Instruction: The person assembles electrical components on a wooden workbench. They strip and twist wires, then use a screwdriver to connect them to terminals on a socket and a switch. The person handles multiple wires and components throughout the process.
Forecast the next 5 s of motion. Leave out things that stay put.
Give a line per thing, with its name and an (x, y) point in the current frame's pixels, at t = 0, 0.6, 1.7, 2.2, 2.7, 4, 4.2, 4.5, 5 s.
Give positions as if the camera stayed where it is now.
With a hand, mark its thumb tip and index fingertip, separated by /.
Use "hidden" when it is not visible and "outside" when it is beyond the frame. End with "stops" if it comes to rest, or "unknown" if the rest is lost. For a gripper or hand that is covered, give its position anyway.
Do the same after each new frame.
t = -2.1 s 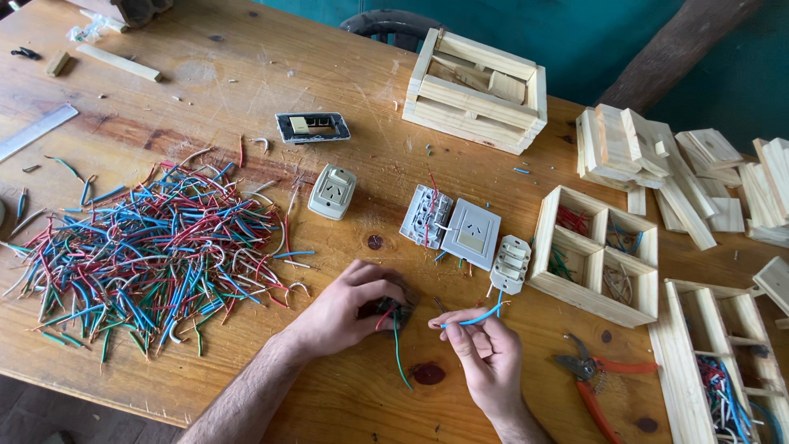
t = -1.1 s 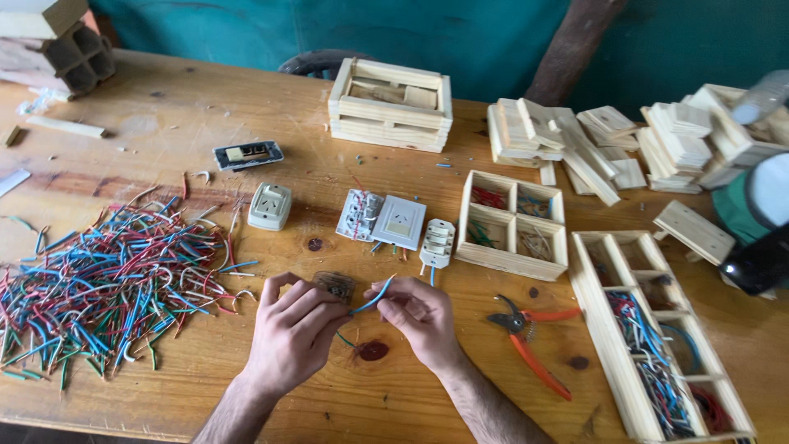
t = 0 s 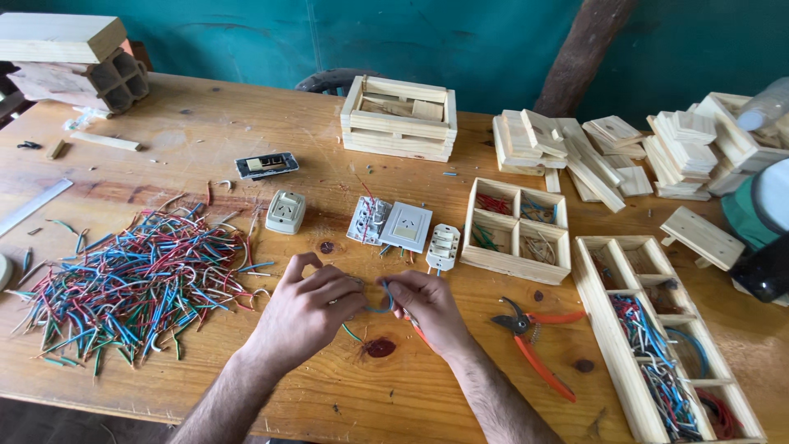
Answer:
short blue wire: (385, 307) (371, 310) (366, 303) (372, 307) (365, 323) (528, 200) hidden hidden hidden
short green wire: (350, 333) (350, 333) (350, 333) (350, 333) (350, 333) (350, 333) (350, 333) (350, 333) (373, 314)
left hand: (359, 294)/(362, 301) (372, 317)/(376, 271) (360, 296)/(360, 297) (362, 298)/(360, 298) (364, 356)/(360, 316) (368, 283)/(376, 271) (318, 269)/(323, 267) (320, 293)/(323, 266) (326, 307)/(332, 272)
right hand: (390, 288)/(377, 282) (375, 301)/(374, 290) (365, 324)/(368, 320) (370, 329)/(376, 323) (366, 338)/(375, 324) (521, 219)/(527, 211) (535, 213)/(542, 203) (460, 260)/(463, 254) (407, 320)/(422, 315)

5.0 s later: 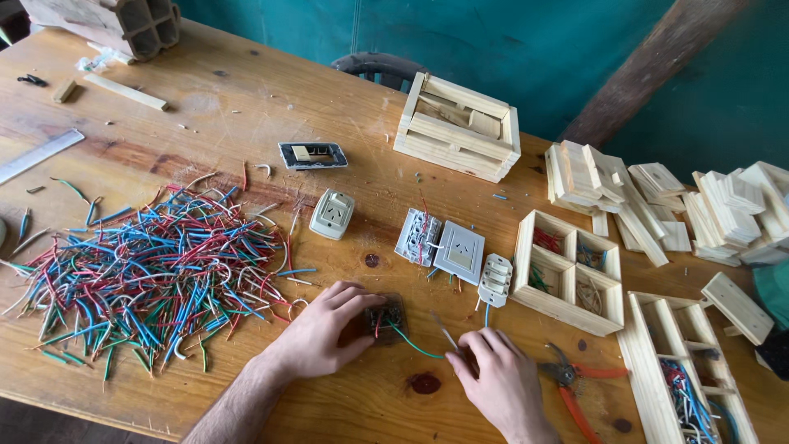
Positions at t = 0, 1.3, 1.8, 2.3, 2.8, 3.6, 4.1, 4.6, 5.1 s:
black socket with clear plate: (383, 321) (382, 333) (384, 330) (385, 333) stops
red-handled screwdriver: (459, 350) (439, 367) stops
short red wire: (377, 326) (402, 335) (403, 330) (404, 331) (404, 341) stops
short green wire: (413, 344) (371, 304) stops
left hand: (375, 338)/(385, 300) (378, 348)/(390, 319) (389, 347)/(396, 324) (390, 349)/(393, 325) (392, 352)/(397, 326) (393, 354)/(398, 326) (392, 353)/(395, 330) stops
right hand: (448, 356)/(465, 353) (434, 373)/(440, 363) (434, 374)/(442, 365) (430, 377)/(440, 364) (428, 374)/(438, 371) (422, 378)/(441, 372) (427, 374)/(443, 380) (425, 375)/(441, 378) (419, 377)/(439, 374)

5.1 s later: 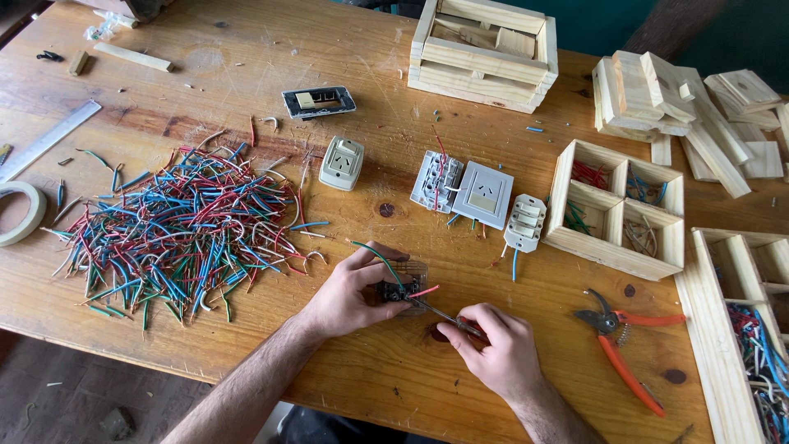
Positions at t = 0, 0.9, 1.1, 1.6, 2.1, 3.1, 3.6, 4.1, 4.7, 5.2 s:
black socket with clear plate: (402, 289) (402, 282) (410, 291) (428, 315) (418, 303) (400, 264) stops
red-handled screwdriver: (457, 322) (472, 302) (470, 301) (479, 319) stops
short red wire: (424, 291) (423, 279) (435, 294) (454, 319) (476, 309) (474, 317) (472, 312) (456, 307) hidden hidden
short green wire: (385, 259) (385, 246) (397, 258) (419, 273) (414, 265) (388, 232) stops
left hand: (408, 304)/(410, 282) (409, 297)/(408, 272) (417, 307)/(418, 281) (431, 323)/(433, 301) (428, 314)/(424, 294) (458, 316)/(454, 308) (448, 304)/(448, 299) (438, 301)/(438, 300) (434, 302)/(431, 301) (373, 276)/(365, 295)
right hand: (441, 328)/(462, 324) (462, 302)/(479, 304) (460, 302)/(475, 297) (458, 321)/(453, 316) (484, 310)/(477, 307) (476, 321)/(470, 313) (475, 314)/(482, 310) (471, 312)/(483, 307) (586, 211)/(589, 207) (591, 202)/(596, 193)

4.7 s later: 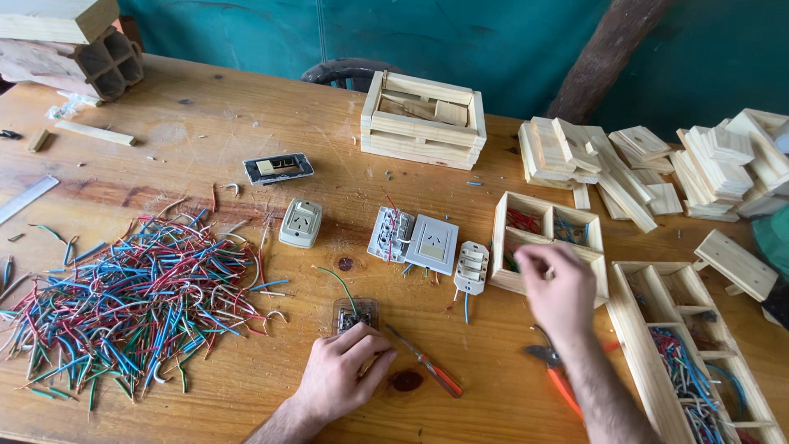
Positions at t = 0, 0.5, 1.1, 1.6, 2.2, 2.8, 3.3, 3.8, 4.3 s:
black socket with clear plate: (356, 317) (356, 317) (359, 326) (362, 343) (352, 338) (337, 345) (336, 343) (330, 356) (343, 348)
red-handled screwdriver: (424, 360) (424, 360) (423, 356) (415, 344) (410, 346) (419, 338) (431, 331) (414, 351) (398, 366)
short green wire: (344, 285) (344, 285) (336, 296) (348, 313) (337, 382) (368, 364) (368, 314) (336, 313) (336, 314)
left hand: (391, 352)/(388, 351) (330, 332)/(323, 351) (362, 348)/(353, 315) (365, 373)/(354, 288) (364, 390)/(336, 319) (348, 403)/(345, 313) (345, 389)/(335, 317) (340, 391)/(340, 341) (350, 376)/(345, 342)
right hand: (520, 255)/(521, 251) (523, 246)/(527, 238) (428, 359)/(439, 351) (419, 350)/(424, 345) (419, 353)/(419, 340) (425, 348)/(429, 337) (437, 338)/(442, 332) (421, 362)/(424, 348) (405, 377)/(409, 363)

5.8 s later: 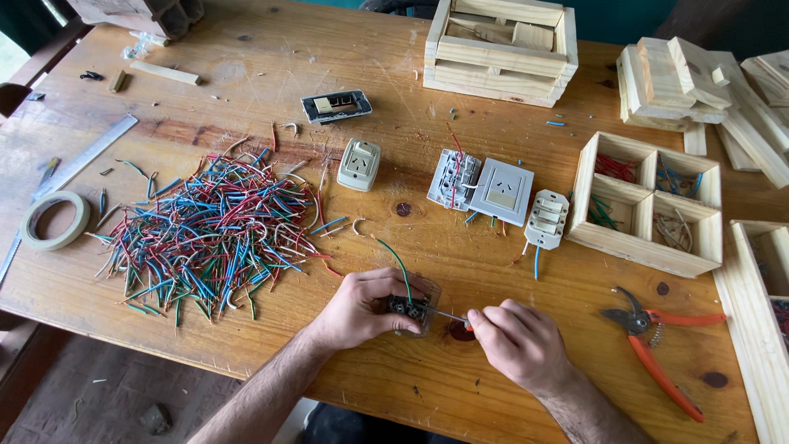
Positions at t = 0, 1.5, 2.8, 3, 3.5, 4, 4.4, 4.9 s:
black socket with clear plate: (411, 306) (412, 307) (411, 298) (412, 302) (420, 318) (414, 309) (413, 272) (408, 266)
red-handled screwdriver: (466, 321) (467, 323) (488, 295) (487, 295) (475, 295) stops
short green wire: (402, 266) (409, 265) (408, 257) (413, 259) (435, 290) (480, 278) (491, 282) (489, 298)
left hand: (419, 332)/(420, 299) (421, 334)/(423, 301) (424, 320)/(424, 292) (426, 323)/(427, 296) (434, 337)/(440, 312) (435, 325)/(436, 304) (423, 294)/(424, 279) (455, 316)/(450, 313)
right hand: (473, 316)/(474, 316) (449, 327)/(472, 315) (476, 298)/(490, 290) (470, 296)/(486, 288) (437, 312)/(435, 304) (474, 294)/(464, 295) (480, 295)/(476, 291) (500, 296)/(490, 291)

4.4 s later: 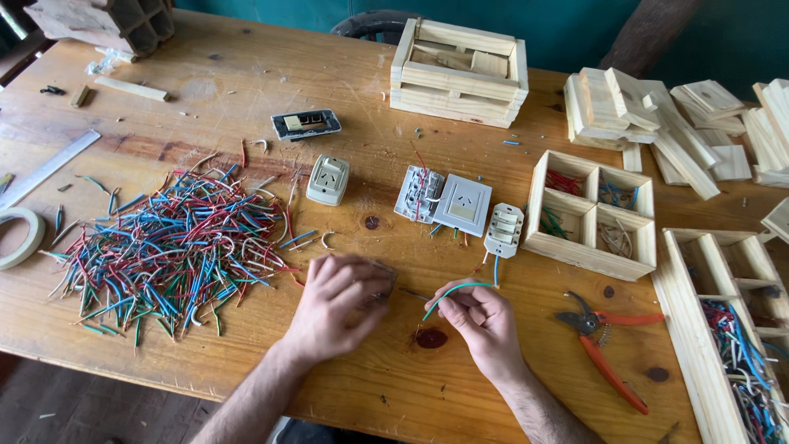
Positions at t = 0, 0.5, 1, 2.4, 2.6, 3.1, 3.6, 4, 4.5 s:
red-handled screwdriver: (427, 300) (427, 300) (427, 300) (427, 300) (427, 300) (427, 300) (427, 300) (427, 300) (443, 307)
short green wire: (451, 290) (449, 305) (418, 323) (430, 325) (429, 326) (428, 318) (424, 302) (569, 211) hidden
left hand: (387, 303)/(388, 288) (417, 323)/(413, 320) (392, 301)/(388, 303) (419, 332)/(411, 274) (414, 339)/(420, 280) (420, 337)/(418, 309) (417, 332)/(411, 309) (395, 307)/(395, 306) (389, 291)/(358, 254)
right hand: (441, 303)/(438, 299) (458, 302)/(450, 298) (447, 319)/(438, 329) (436, 319)/(434, 316) (436, 318)/(435, 313) (435, 319)/(430, 306) (437, 321)/(435, 301) (571, 225)/(578, 213) (456, 306)/(461, 303)

